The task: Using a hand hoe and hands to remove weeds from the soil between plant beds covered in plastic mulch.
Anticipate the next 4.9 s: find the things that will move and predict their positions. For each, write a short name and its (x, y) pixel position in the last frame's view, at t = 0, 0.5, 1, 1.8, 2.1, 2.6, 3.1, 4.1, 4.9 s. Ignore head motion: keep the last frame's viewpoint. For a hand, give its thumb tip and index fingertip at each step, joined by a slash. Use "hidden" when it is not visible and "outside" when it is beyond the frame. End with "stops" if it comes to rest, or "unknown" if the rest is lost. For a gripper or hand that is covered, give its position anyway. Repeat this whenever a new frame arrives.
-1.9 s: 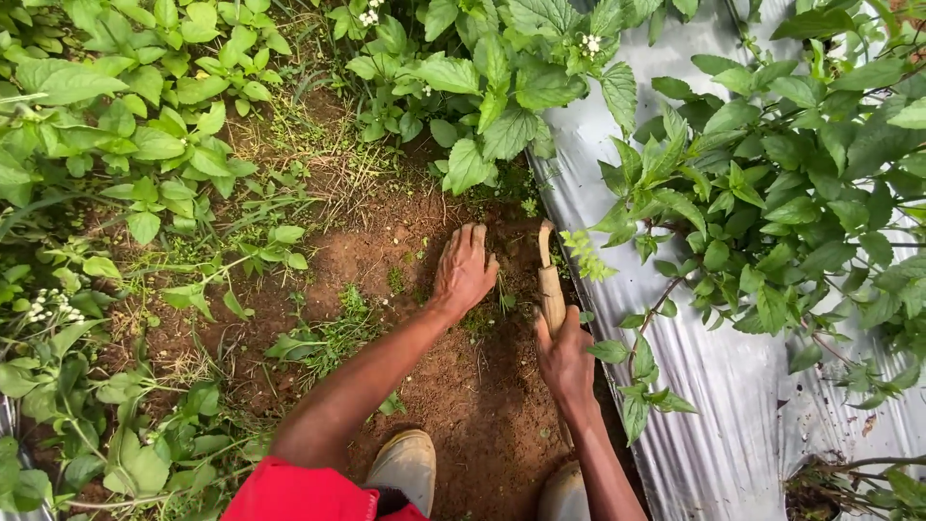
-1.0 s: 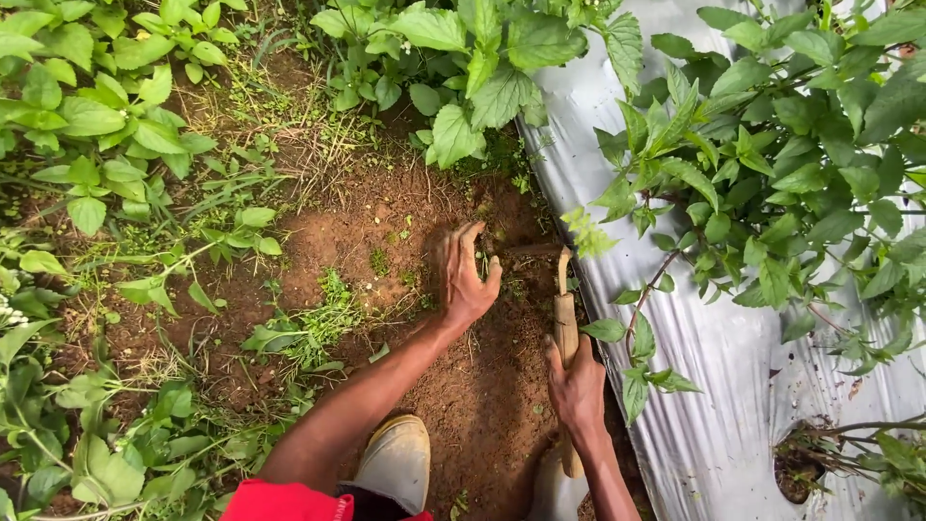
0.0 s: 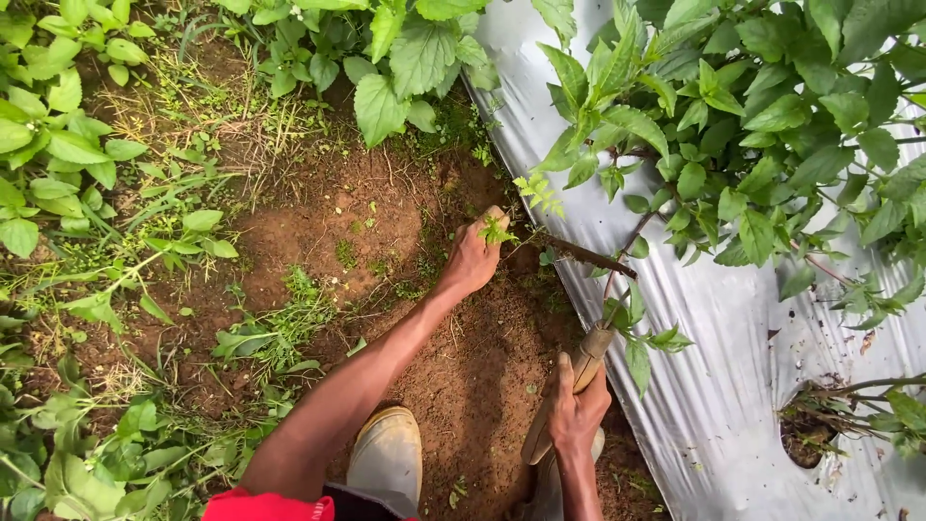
hand hoe with wooden handle: (595, 344) (593, 332) (613, 337) (606, 331) (589, 324) (582, 318) (575, 313) (489, 238) (482, 224)
light green fern-like weed sprig: (538, 191) (538, 191) (538, 191) (538, 191) (538, 191) (504, 188) (451, 239) hidden hidden
left hand: (496, 240)/(485, 228) (503, 278)/(485, 245) (521, 277)/(522, 275) (483, 243)/(484, 229) (490, 228)/(477, 196) (494, 194)/(496, 192) (454, 256)/(454, 260) (462, 293)/(456, 262) (453, 304)/(439, 283)
right hand: (564, 364)/(564, 363) (560, 346)/(557, 350) (577, 355)/(574, 359) (569, 348)/(566, 353) (559, 342)/(557, 346) (554, 340)/(555, 343) (547, 337)/(555, 320) (482, 262)/(494, 254) (466, 233)/(453, 258)

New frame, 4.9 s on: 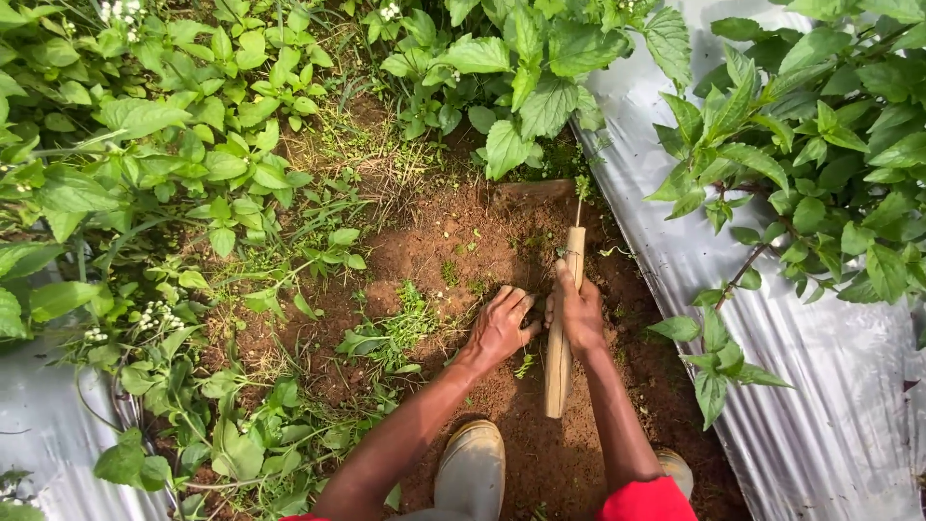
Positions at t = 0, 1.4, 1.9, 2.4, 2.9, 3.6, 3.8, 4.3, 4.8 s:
hand hoe with wooden handle: (574, 252) (647, 391) (614, 366) (581, 366) (615, 392) (608, 433) (559, 429) (488, 418) (566, 326)
left hand: (541, 326)/(527, 306) (602, 309)/(592, 281) (549, 320)/(539, 307) (577, 390)/(547, 376) (542, 406)/(522, 415) (584, 355)/(578, 311) (520, 339)/(514, 308) (472, 380)/(453, 370) (494, 349)/(495, 336)
right hand: (559, 259)/(544, 283) (640, 388)/(626, 403) (602, 382)/(587, 382) (572, 379)/(551, 390) (614, 406)/(596, 407) (595, 436)/(589, 437) (547, 437)/(543, 436) (477, 434)/(477, 435) (558, 339)/(551, 343)

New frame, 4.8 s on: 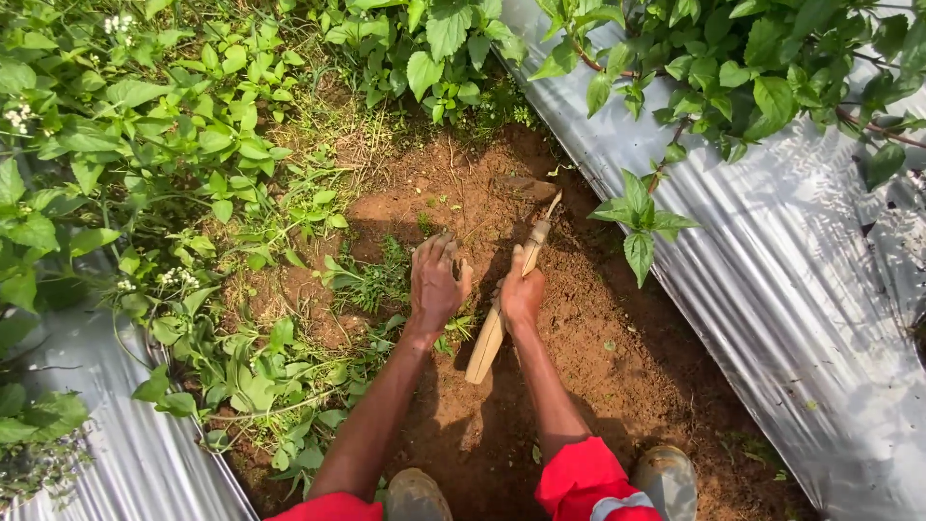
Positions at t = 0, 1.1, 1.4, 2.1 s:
hand hoe with wooden handle: (531, 250) (592, 324) (507, 364) (438, 360)
left hand: (453, 267)/(456, 259) (509, 369)/(523, 349) (428, 382)/(438, 361) (283, 429)/(227, 446)
right hand: (521, 260)/(524, 272) (584, 329)/(592, 344) (496, 371)/(506, 383) (428, 366)/(426, 382)

